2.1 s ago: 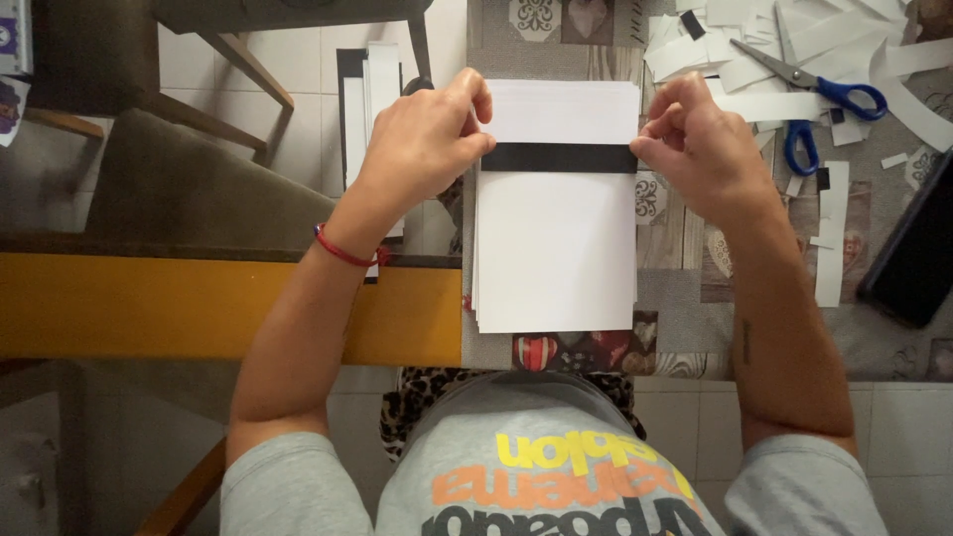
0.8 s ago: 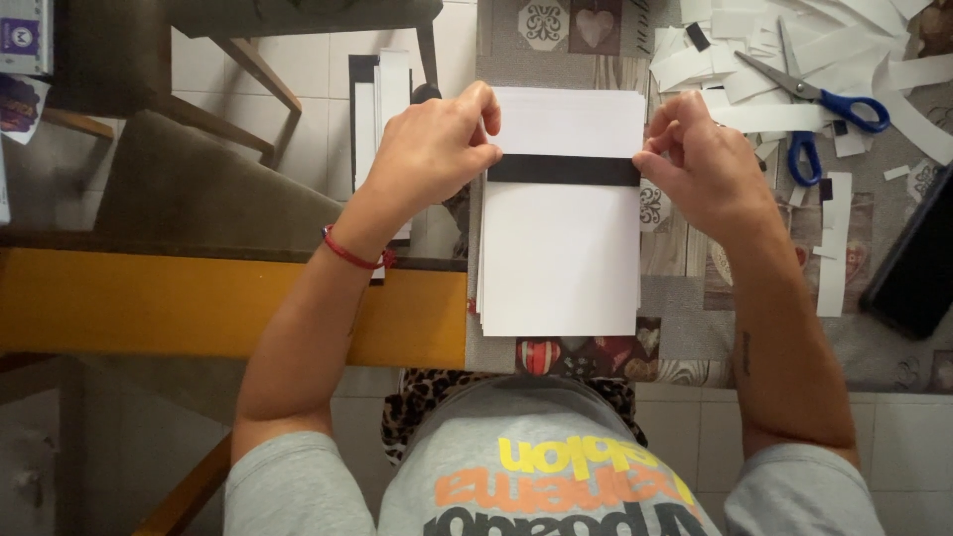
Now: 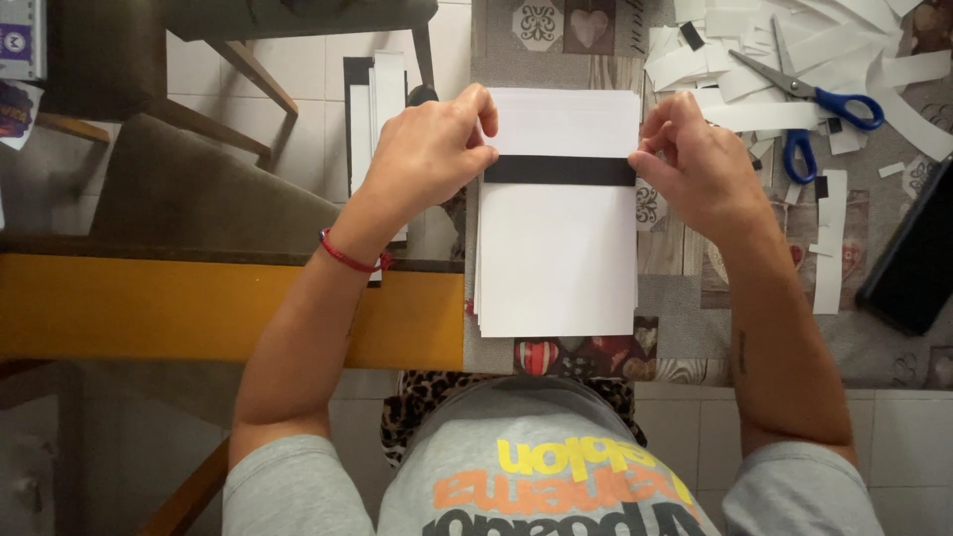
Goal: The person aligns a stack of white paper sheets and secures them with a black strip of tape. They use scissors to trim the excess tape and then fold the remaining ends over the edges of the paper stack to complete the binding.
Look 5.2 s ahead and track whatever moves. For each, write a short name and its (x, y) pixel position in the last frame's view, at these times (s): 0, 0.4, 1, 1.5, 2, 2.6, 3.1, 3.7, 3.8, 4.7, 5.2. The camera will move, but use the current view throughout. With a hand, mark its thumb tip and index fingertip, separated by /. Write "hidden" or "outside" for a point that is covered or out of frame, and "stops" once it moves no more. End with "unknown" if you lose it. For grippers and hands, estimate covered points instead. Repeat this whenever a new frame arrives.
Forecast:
white paper sheet: (558, 217) (558, 217) (558, 217) (558, 217) (558, 217) (558, 217) (558, 217) (559, 215) (558, 218) outside outside
left hand: (478, 147)/(481, 137) (479, 148)/(483, 137) (479, 148)/(482, 134) (486, 157)/(484, 137) (495, 158)/(488, 132) (491, 158)/(477, 136) (496, 158)/(483, 137) (487, 149)/(491, 140) (482, 149)/(490, 141) (395, 32)/(396, 26) (372, 28)/(377, 14)
right hand: (635, 159)/(650, 139) (634, 159)/(649, 141) (632, 162)/(645, 145) (630, 160)/(660, 142) (503, 247)/(542, 156) (538, 236)/(598, 152) (491, 242)/(518, 150) (524, 325)/(539, 224) (519, 351)/(525, 255) outside outside

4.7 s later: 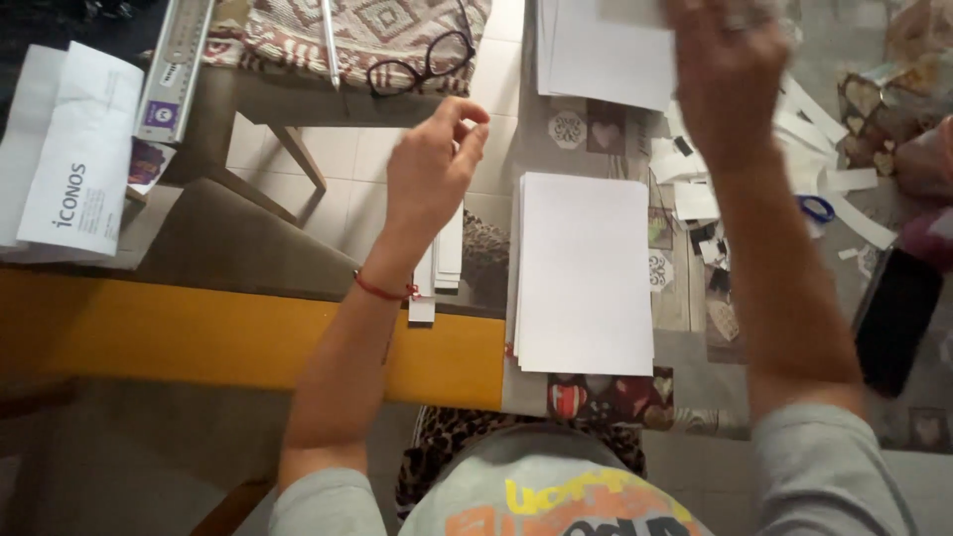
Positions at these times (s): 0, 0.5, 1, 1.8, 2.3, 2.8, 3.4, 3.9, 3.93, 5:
white paper sheet: (636, 12) (605, 52) (611, 89) stops
black tape strip with white backing: hidden hidden hidden (501, 195) (557, 170) (637, 168) (602, 238) stops
white-backed tape strip: hidden hidden hidden hidden hidden (480, 155) (424, 224) (465, 197) stops
left hand: (484, 130)/(484, 126) (467, 126)/(471, 118) (439, 115)/(447, 109) (468, 126)/(470, 123) (519, 195)/(510, 205) (457, 158)/(458, 166) (522, 227)/(537, 175) (509, 210)/(533, 217) (508, 210)/(533, 217) (531, 211)/(530, 218)
right hand: outside (572, 110)/(577, 73) (454, 195)/(458, 132) (538, 164)/(543, 167) (599, 153)/(593, 165) (709, 166)/(706, 177) (668, 236)/(674, 261) (656, 243)/(664, 263) stops

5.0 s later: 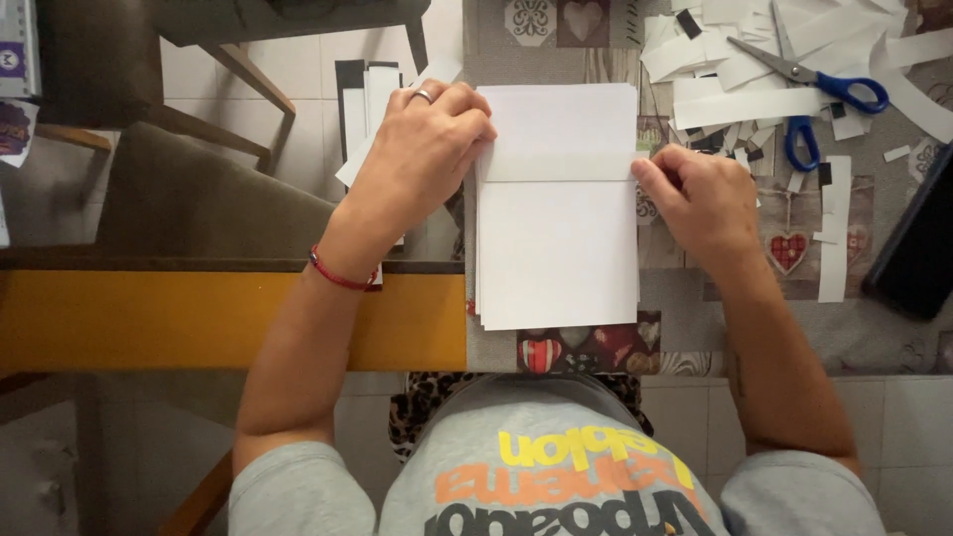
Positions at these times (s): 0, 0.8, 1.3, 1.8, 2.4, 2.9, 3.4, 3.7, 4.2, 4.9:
black tape strip with white backing: (566, 167) (565, 168) (578, 169) (605, 150) (655, 134) (691, 134) (728, 130) (735, 128) (741, 131) (742, 133)
blue-handled scissors: (806, 79) (806, 79) (806, 79) (806, 79) (799, 87) (813, 95) (841, 180) (794, 192) stops
left hand: (479, 138)/(479, 147) (483, 143)/(474, 139) (630, 140)/(628, 134) (663, 130)/(647, 139) (693, 114)/(683, 116) (729, 116)/(716, 111) (789, 108)/(771, 111) (815, 108)/(791, 113) (816, 114)/(799, 122) (837, 116)/(814, 120)
right hand: (635, 164)/(651, 190) (633, 164)/(651, 188) (640, 162)/(653, 179) (671, 149)/(670, 165) (823, 158)/(854, 100) (834, 147)/(865, 118) (817, 230)/(794, 211) (756, 254)/(747, 230) (761, 254)/(746, 232) (749, 250)/(744, 242)

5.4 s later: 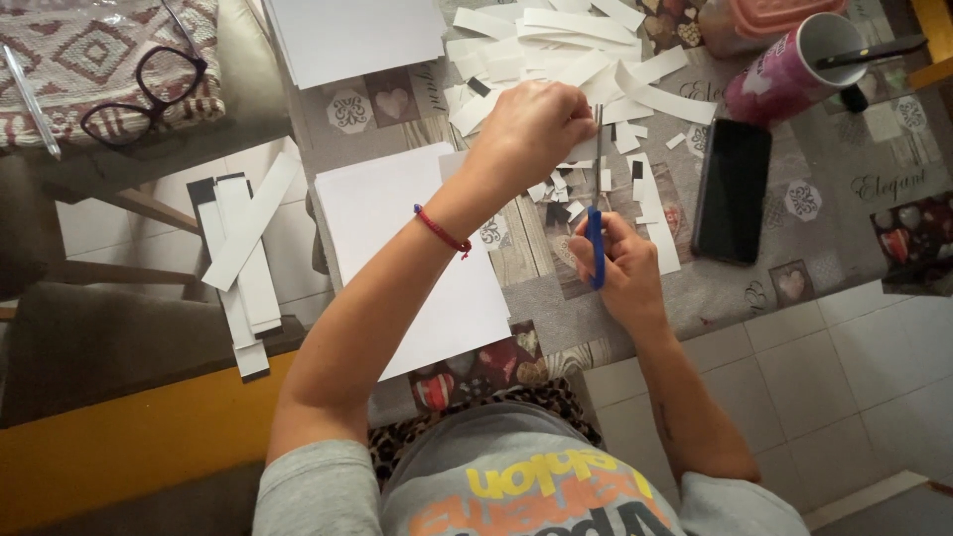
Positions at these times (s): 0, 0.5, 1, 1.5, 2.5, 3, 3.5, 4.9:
black tape strip with white backing: (536, 159) (533, 159) (469, 189) (420, 215) (398, 210) (401, 204) (405, 199) (410, 199)
blue-handled scissors: (597, 189) (612, 172) (612, 157) (590, 151) stops
left hand: (594, 127)/(581, 137) (587, 124)/(576, 133) (485, 137)/(503, 134) (388, 184)/(394, 161) (402, 234)/(405, 186) (407, 246)/(406, 179) (417, 261)/(410, 178) (424, 265)/(414, 180)
right hand: (570, 244)/(575, 242) (588, 227)/(610, 200) (626, 205)/(656, 146) (428, 188)/(432, 174) (398, 214)/(395, 201) (404, 213)/(400, 192) (410, 205)/(407, 195) (409, 208)/(410, 201)

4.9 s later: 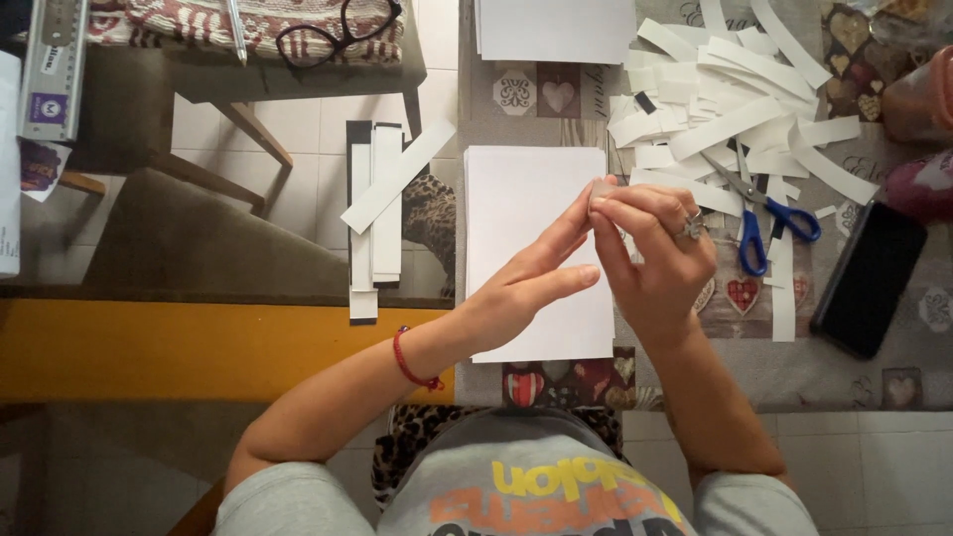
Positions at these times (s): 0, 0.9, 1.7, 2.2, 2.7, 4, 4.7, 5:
black tape strip with white backing: (594, 199) (597, 199) (595, 197) (597, 199) (579, 218) (555, 204) (556, 197) (570, 165)
left hand: (596, 269)/(598, 182) (600, 271)/(602, 178) (598, 270)/(601, 177) (603, 279)/(602, 182) (577, 233)/(582, 198) (499, 188)/(508, 179) (480, 163)/(487, 158) (476, 153)/(496, 154)
right hand: (588, 207)/(594, 202) (596, 205)/(602, 189) (593, 204)/(599, 190) (595, 206)/(599, 203) (589, 219)/(592, 223) (605, 205)/(547, 218) (621, 241)/(602, 223) (642, 179)/(633, 154)

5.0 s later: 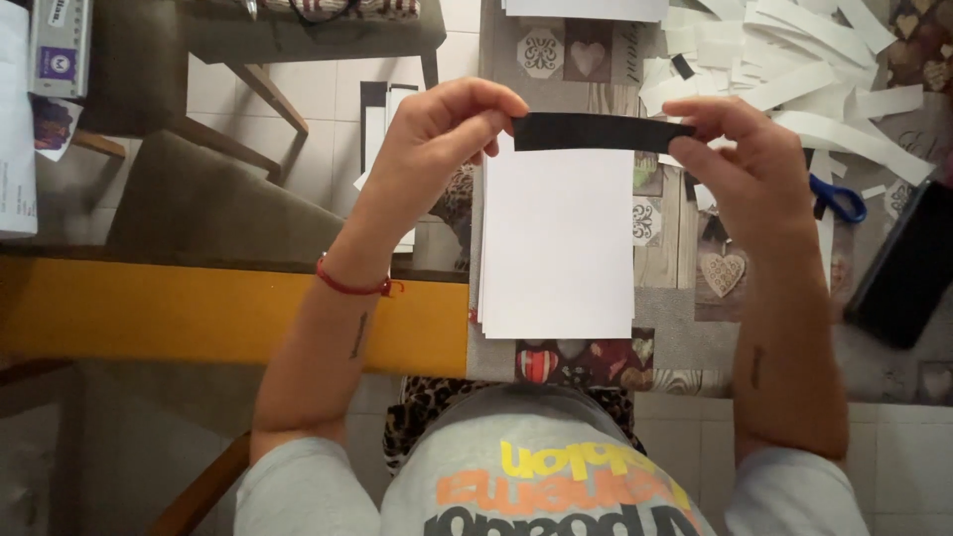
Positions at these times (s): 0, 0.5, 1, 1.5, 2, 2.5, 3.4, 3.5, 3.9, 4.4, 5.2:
black tape strip with white backing: (602, 132) (580, 150) (569, 175) stops
left hand: (500, 117)/(522, 119) (507, 140)/(506, 141) (487, 152)/(494, 145) (486, 157)/(487, 147) (485, 156)/(484, 145) (488, 156)/(485, 144) (488, 157)/(484, 146) (489, 158)/(484, 146) (486, 157)/(485, 148) stops
right hand: (679, 151)/(670, 123) (669, 137)/(666, 136) (648, 170)/(655, 141) (636, 170)/(641, 161) (634, 164)/(645, 154) (633, 166)/(645, 154) (634, 167)/(644, 157) stops

